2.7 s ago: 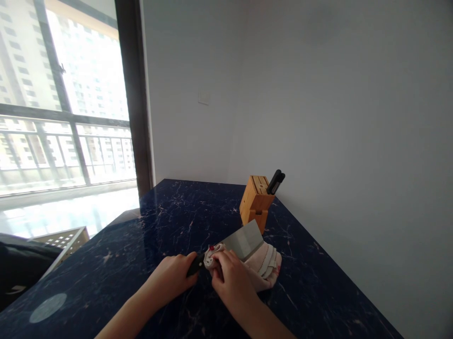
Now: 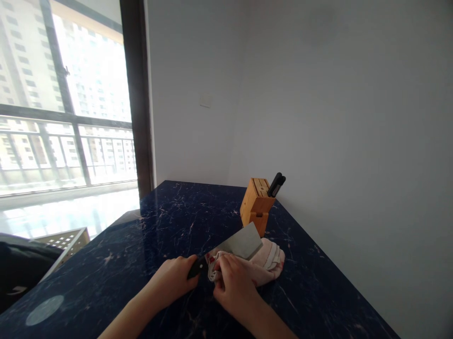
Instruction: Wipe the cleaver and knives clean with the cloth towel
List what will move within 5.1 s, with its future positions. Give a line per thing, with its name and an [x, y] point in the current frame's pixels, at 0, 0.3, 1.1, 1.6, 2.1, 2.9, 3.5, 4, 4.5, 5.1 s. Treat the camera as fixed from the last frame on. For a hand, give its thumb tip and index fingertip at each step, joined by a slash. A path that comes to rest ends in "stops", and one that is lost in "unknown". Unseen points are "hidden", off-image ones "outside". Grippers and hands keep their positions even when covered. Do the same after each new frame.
steel cleaver with black handle: [229, 248] [225, 255] [229, 254] [228, 247] [213, 233] [194, 202] [212, 222] [215, 230] [217, 231] [210, 222]
pink and white cloth towel: [260, 263] [268, 258] [266, 259] [262, 264] [275, 258] stops
left hand: [197, 273]/[195, 272] [196, 270]/[193, 271] [198, 273]/[196, 272] [197, 271]/[194, 273] [193, 255]/[189, 255] [187, 239]/[183, 237] [190, 251]/[183, 249] [189, 255]/[182, 251] [191, 256]/[185, 250] [184, 249]/[178, 242]
right hand: [225, 283]/[215, 273] [241, 262]/[235, 252] [230, 260]/[224, 249] [225, 278]/[217, 269] [245, 255]/[241, 249] [244, 253]/[241, 246] [246, 252]/[244, 243] [247, 250]/[245, 244] [246, 251]/[245, 246] [244, 258]/[241, 251]

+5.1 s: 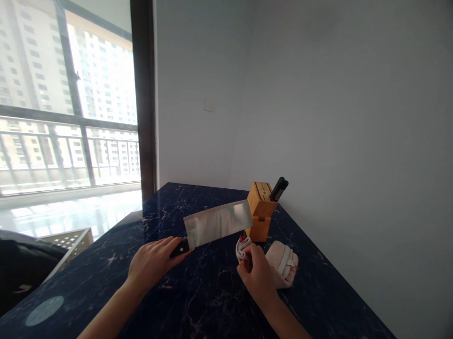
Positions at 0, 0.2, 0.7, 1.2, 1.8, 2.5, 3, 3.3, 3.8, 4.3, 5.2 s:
steel cleaver with black handle: [212, 225] [211, 226] [210, 225] [215, 233] [218, 235] [220, 238] [218, 236] [221, 240] [221, 239] [222, 241] [230, 254]
left hand: [187, 253]/[181, 245] [187, 252]/[180, 245] [186, 252]/[179, 244] [187, 257]/[182, 249] [189, 259]/[184, 249] [192, 261]/[186, 253] [191, 260]/[186, 252] [193, 262]/[188, 253] [193, 263]/[187, 254] [194, 264]/[188, 256] [202, 275]/[194, 267]
right hand: [247, 263]/[244, 256] [247, 263]/[245, 255] [247, 264]/[243, 258] [248, 257]/[245, 250] [241, 263]/[235, 257] [240, 268]/[233, 264] [249, 260]/[245, 255] [242, 268]/[237, 265] [245, 263]/[242, 258] [247, 258]/[246, 253] [249, 252]/[245, 245]

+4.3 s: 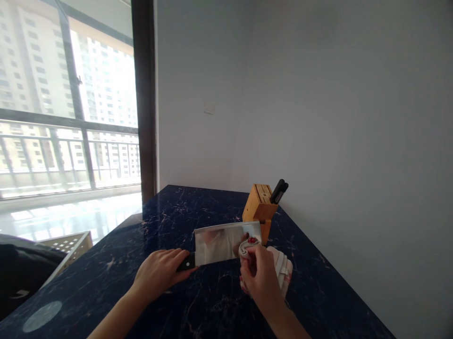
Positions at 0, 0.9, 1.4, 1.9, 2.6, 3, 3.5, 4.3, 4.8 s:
steel cleaver with black handle: [222, 244] [230, 258] [231, 258] [236, 259] [233, 259] [228, 244] [220, 233] [229, 244] [234, 255]
left hand: [193, 268]/[188, 259] [202, 280]/[194, 271] [204, 281]/[195, 272] [209, 283]/[201, 272] [208, 282]/[199, 274] [199, 270]/[194, 258] [192, 261]/[185, 249] [203, 270]/[197, 259] [208, 281]/[199, 271]
right hand: [248, 261]/[246, 257] [249, 256]/[245, 248] [247, 256]/[245, 242] [249, 251]/[246, 237] [246, 257]/[241, 244] [249, 255]/[246, 241] [252, 258]/[249, 242] [250, 258]/[244, 243] [242, 262]/[236, 246]

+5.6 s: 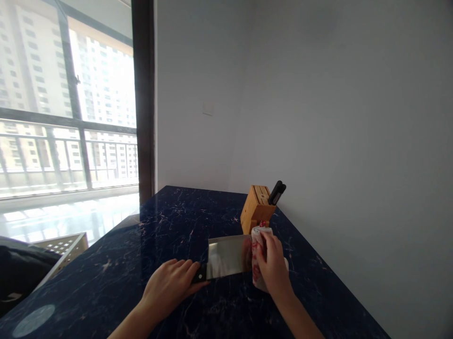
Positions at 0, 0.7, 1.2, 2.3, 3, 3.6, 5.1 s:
steel cleaver with black handle: [231, 257] [228, 252] [223, 243] [220, 240] [229, 246] [236, 262] [230, 254]
pink and white cloth towel: [260, 257] [271, 273] [258, 239] [266, 269] [265, 276] [269, 283] [261, 261]
left hand: [204, 282]/[196, 271] [202, 277]/[195, 267] [194, 268]/[189, 257] [192, 266]/[184, 259] [201, 274]/[195, 262] [207, 287]/[198, 275] [203, 280]/[196, 269]
right hand: [260, 244]/[259, 233] [239, 268]/[232, 252] [253, 255]/[252, 238] [239, 274]/[233, 253] [233, 270]/[225, 253] [236, 266]/[230, 250] [265, 243]/[265, 232]

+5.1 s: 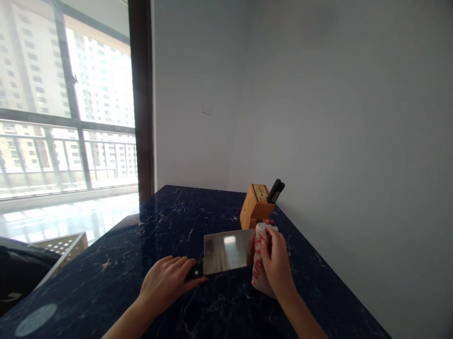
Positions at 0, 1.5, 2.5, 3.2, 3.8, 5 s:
steel cleaver with black handle: [229, 252] [240, 269] [237, 264] [235, 252] [234, 249] [244, 272]
pink and white cloth towel: [260, 259] [266, 294] [267, 288] [260, 283] [260, 283] [238, 270]
left hand: [202, 278]/[194, 267] [212, 294]/[202, 283] [210, 288]/[200, 281] [202, 276]/[204, 266] [205, 279]/[204, 267] [212, 294]/[209, 283]
right hand: [263, 241]/[263, 230] [224, 272]/[218, 257] [228, 275]/[218, 261] [226, 281]/[215, 277] [224, 280]/[213, 273] [241, 255]/[238, 246]

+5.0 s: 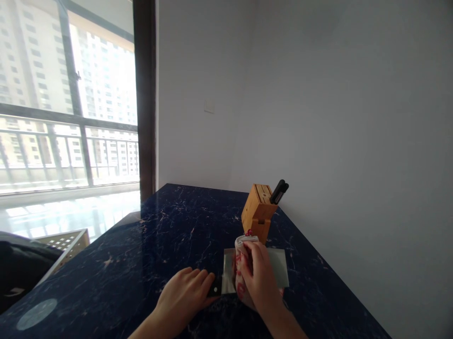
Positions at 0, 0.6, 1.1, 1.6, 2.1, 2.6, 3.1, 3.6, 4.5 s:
steel cleaver with black handle: [247, 272] [241, 266] [227, 243] [227, 241] [240, 249] [240, 249] [239, 253] [214, 218] [180, 224]
pink and white cloth towel: [241, 270] [249, 269] [264, 263] [275, 272] [264, 283] [264, 284] [249, 274] [253, 280] [260, 278]
left hand: [214, 294]/[211, 283] [212, 289]/[206, 276] [196, 270]/[191, 256] [198, 268]/[193, 256] [211, 280]/[208, 266] [212, 281]/[208, 267] [213, 283]/[207, 269] [197, 253]/[192, 261] [205, 258]/[212, 259]
right hand: [244, 256]/[241, 247] [252, 251]/[249, 240] [267, 242]/[266, 233] [245, 261]/[238, 251] [229, 278]/[217, 270] [228, 281]/[218, 276] [251, 251]/[248, 248] [254, 252]/[253, 249] [209, 285]/[210, 279]

